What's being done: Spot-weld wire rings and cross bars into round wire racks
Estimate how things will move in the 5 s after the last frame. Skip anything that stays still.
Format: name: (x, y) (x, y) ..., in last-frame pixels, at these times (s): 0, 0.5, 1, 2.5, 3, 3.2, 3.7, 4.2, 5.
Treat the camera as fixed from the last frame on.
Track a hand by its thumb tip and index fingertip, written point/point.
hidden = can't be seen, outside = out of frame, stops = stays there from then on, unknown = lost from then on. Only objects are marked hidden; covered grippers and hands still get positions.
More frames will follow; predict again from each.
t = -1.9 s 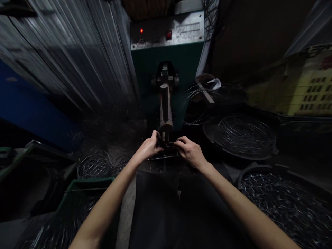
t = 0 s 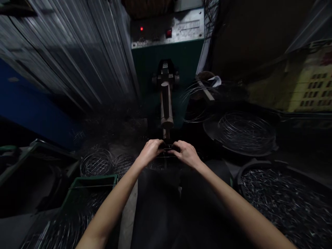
left hand: (163, 150)/(165, 146) (164, 146)/(164, 141) (163, 142)/(163, 138) (157, 154)/(158, 150) (152, 153)/(152, 150) (153, 153)/(153, 149) (151, 152)/(151, 147) (155, 151)/(156, 146) (163, 149)/(164, 144)
right hand: (169, 150)/(172, 150) (173, 143)/(173, 142) (171, 139)/(171, 138) (193, 144)/(189, 143) (188, 147)/(185, 145) (186, 151)/(182, 149) (187, 148)/(181, 148) (184, 148)/(181, 145) (171, 147)/(175, 147)

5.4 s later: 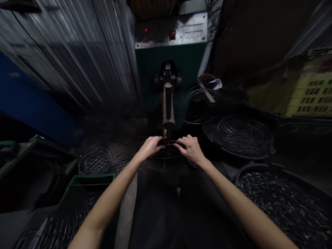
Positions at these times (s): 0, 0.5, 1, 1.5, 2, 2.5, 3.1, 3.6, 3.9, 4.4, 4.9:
round wire rack: (167, 150) (166, 149) (164, 151) (168, 146) (162, 156) (163, 157) (163, 160) (167, 159) (167, 158) (173, 149) (171, 144)
left hand: (164, 147)/(165, 143) (164, 143)/(164, 139) (164, 141)/(165, 137) (163, 142)/(163, 138) (157, 154)/(160, 149) (154, 157)/(155, 152) (153, 159)/(154, 155) (154, 159)/(155, 155) (155, 158)/(156, 154) (162, 149)/(163, 145) (163, 143)/(164, 138)
right hand: (174, 144)/(176, 145) (174, 141)/(176, 142) (173, 139)/(175, 140) (191, 143)/(188, 143) (173, 151)/(169, 149) (177, 156)/(174, 152) (173, 157)/(170, 156) (174, 159)/(167, 151) (175, 157)/(169, 153) (182, 148)/(177, 144) (181, 140)/(178, 138)

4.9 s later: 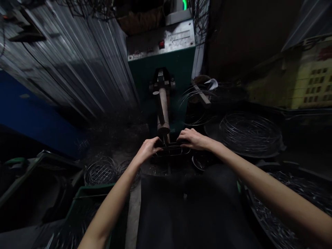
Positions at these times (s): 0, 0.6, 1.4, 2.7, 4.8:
round wire rack: (170, 149) (169, 152) (171, 151) (168, 153) (117, 182)
left hand: (162, 149)/(163, 144) (164, 147)/(165, 143) (153, 150)/(153, 143) (161, 147)/(162, 143) (121, 196)/(121, 192)

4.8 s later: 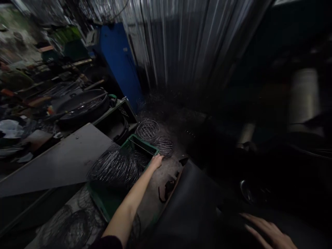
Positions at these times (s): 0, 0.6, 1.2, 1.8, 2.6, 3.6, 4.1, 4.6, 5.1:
round wire rack: hidden hidden outside hidden (276, 229) (274, 191) (316, 195) (239, 194) (261, 181)
left hand: (162, 159)/(163, 156) (230, 181)/(235, 182) (222, 184)/(223, 182) (225, 186)/(223, 182) (235, 216)/(218, 187) (245, 175)/(252, 174) (277, 183)/(276, 180) (243, 175)/(242, 166) (250, 153)/(263, 161)

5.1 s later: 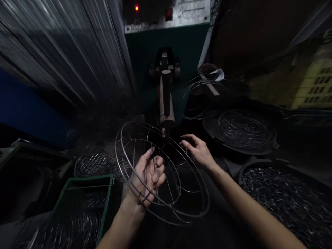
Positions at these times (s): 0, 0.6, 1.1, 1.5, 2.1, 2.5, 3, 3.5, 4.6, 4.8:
round wire rack: (160, 174) (173, 137) (162, 174) (158, 172) (157, 171) (157, 169) (156, 165) (155, 169) (147, 162) (148, 161)
left hand: (150, 153)/(154, 157) (152, 133)/(163, 137) (159, 156)/(166, 150) (151, 155)/(164, 150) (150, 154)/(162, 148) (150, 152)/(162, 148) (153, 151)/(163, 146) (154, 157)/(158, 154) (148, 154)/(152, 158) (150, 154)/(153, 158)
right hand: (183, 141)/(181, 138) (178, 145)/(177, 142) (190, 137)/(188, 133) (178, 137)/(175, 132) (172, 132)/(172, 132) (171, 132)/(171, 132) (174, 131)/(173, 130) (180, 142)/(179, 141) (174, 138)/(174, 138) (173, 136)/(174, 136)

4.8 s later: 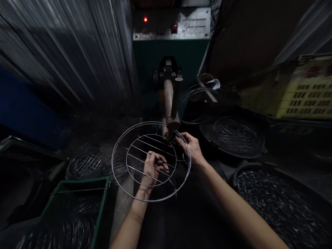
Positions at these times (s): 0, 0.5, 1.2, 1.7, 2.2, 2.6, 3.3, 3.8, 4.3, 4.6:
round wire rack: (151, 161) (152, 162) (153, 159) (154, 164) (153, 164) (162, 170) (164, 175) (171, 178) (164, 169) (162, 168)
left hand: (154, 154)/(157, 158) (152, 153)/(154, 158) (150, 151)/(154, 155) (152, 159)/(150, 159) (161, 164)/(156, 159) (159, 166)/(159, 161) (157, 160)/(170, 155) (158, 156)/(173, 157) (157, 153)/(170, 153) (156, 154)/(168, 153)
right hand: (176, 137)/(176, 137) (174, 136)/(175, 136) (179, 138)/(177, 135) (181, 144)/(181, 144) (177, 138)/(176, 138) (176, 138)/(175, 139) (180, 143)/(178, 141) (188, 152)/(185, 153) (181, 138)/(182, 139) (176, 137)/(178, 138)

